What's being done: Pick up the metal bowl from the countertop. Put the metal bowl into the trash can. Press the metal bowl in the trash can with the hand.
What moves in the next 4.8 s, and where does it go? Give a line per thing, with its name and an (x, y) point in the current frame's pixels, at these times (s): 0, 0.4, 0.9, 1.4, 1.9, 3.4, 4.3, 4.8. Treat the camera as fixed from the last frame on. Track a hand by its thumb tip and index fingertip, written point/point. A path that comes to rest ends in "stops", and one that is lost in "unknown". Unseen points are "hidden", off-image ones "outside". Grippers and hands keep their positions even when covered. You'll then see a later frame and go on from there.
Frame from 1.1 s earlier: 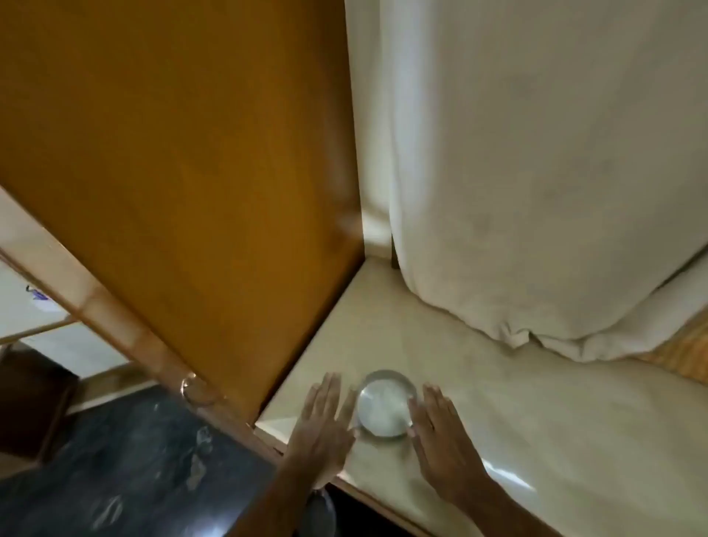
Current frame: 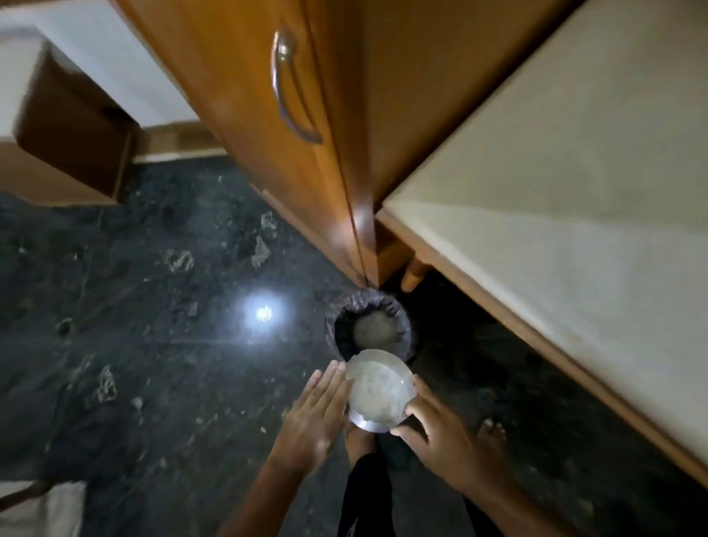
round metal bowl: (379, 390) (372, 329) (378, 335) (376, 330) (378, 329) (375, 335) (373, 327) (378, 332)
left hand: (350, 410)/(346, 380) (355, 336)/(351, 324) (354, 315)/(359, 331) (347, 318)/(358, 323) (354, 326)/(365, 327) (354, 330)/(367, 332) (348, 326)/(362, 328) (353, 329)/(365, 329)
right hand: (396, 435)/(413, 426) (381, 341)/(388, 321) (383, 326)/(388, 324) (384, 341)/(395, 324) (354, 382)/(367, 332) (353, 362)/(364, 319) (359, 362)/(373, 320) (349, 366)/(361, 319)

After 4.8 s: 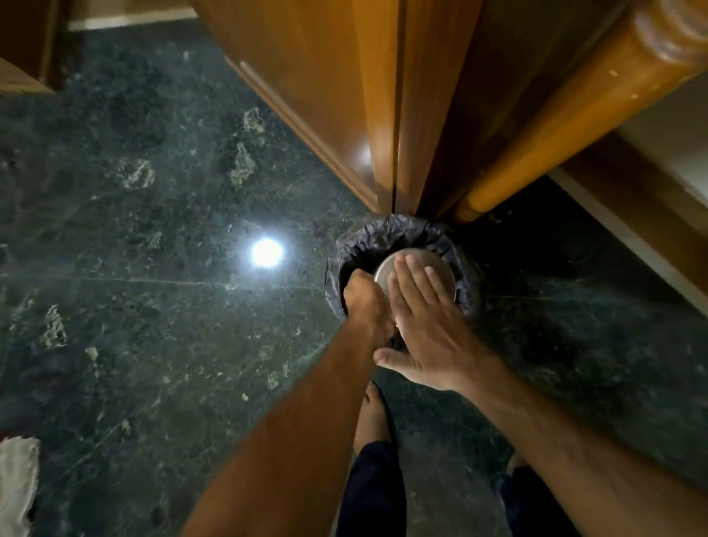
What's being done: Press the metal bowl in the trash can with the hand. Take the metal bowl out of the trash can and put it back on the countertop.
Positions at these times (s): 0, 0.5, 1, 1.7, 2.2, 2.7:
round metal bowl: (414, 285) (405, 289) (460, 291) hidden hidden hidden
left hand: (372, 276)/(391, 277) (367, 279)/(385, 282) (451, 319)/(427, 322) unknown
right hand: (363, 346)/(389, 261) (389, 335)/(412, 266) (481, 291)/(492, 246) unknown

